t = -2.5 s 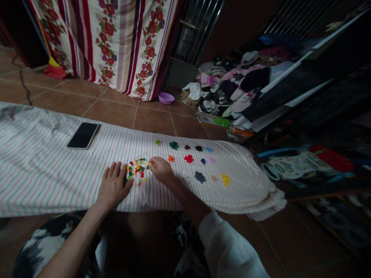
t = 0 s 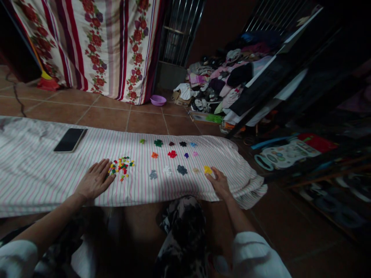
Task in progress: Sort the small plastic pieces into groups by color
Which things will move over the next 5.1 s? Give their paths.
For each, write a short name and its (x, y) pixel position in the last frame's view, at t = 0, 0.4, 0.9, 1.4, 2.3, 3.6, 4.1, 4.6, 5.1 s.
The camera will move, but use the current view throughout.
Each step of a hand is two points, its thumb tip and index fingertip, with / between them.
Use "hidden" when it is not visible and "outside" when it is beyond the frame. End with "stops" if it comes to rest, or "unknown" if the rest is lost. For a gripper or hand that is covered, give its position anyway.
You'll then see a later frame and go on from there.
small yellow plastic piece: hidden hidden hidden hidden hidden hidden (129, 177) (131, 172) (143, 171)
left hand: (111, 178)/(113, 171) (110, 177)/(113, 170) (109, 177)/(114, 169) (109, 178)/(114, 170) (111, 177)/(113, 168) (112, 174)/(113, 164) (113, 174)/(113, 165) (108, 172)/(111, 166) (101, 169)/(99, 161)

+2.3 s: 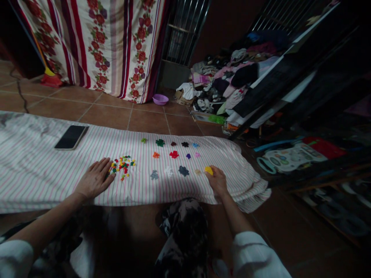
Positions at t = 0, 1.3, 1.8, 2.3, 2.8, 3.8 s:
small yellow plastic piece: hidden hidden (129, 176) (132, 172) (144, 171) (213, 173)
left hand: (111, 176)/(114, 167) (112, 173)/(113, 163) (113, 173)/(113, 164) (108, 171)/(112, 165) (101, 168)/(99, 160) (104, 169)/(101, 161)
right hand: (205, 171)/(207, 167) (134, 176)/(130, 173) (130, 176)/(128, 175) (135, 175)/(130, 174) (146, 175)/(142, 173) (217, 176)/(213, 173)

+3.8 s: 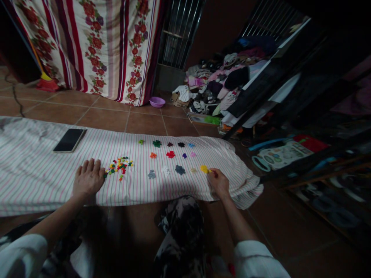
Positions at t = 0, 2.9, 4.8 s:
right hand: (212, 173)/(208, 171) (139, 155)/(136, 152) (138, 154)/(133, 154)

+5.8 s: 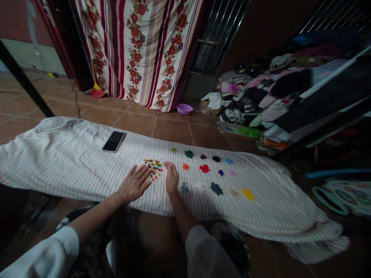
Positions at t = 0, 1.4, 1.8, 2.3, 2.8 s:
small yellow plastic piece: hidden (147, 177) (155, 179) (183, 178) (219, 182)
left hand: (148, 183)/(152, 170) (133, 173)/(135, 165) stops
right hand: (172, 165)/(165, 164) (147, 177)/(145, 177) (156, 178)/(154, 178) (183, 179)/(180, 179) (222, 184)/(216, 180)

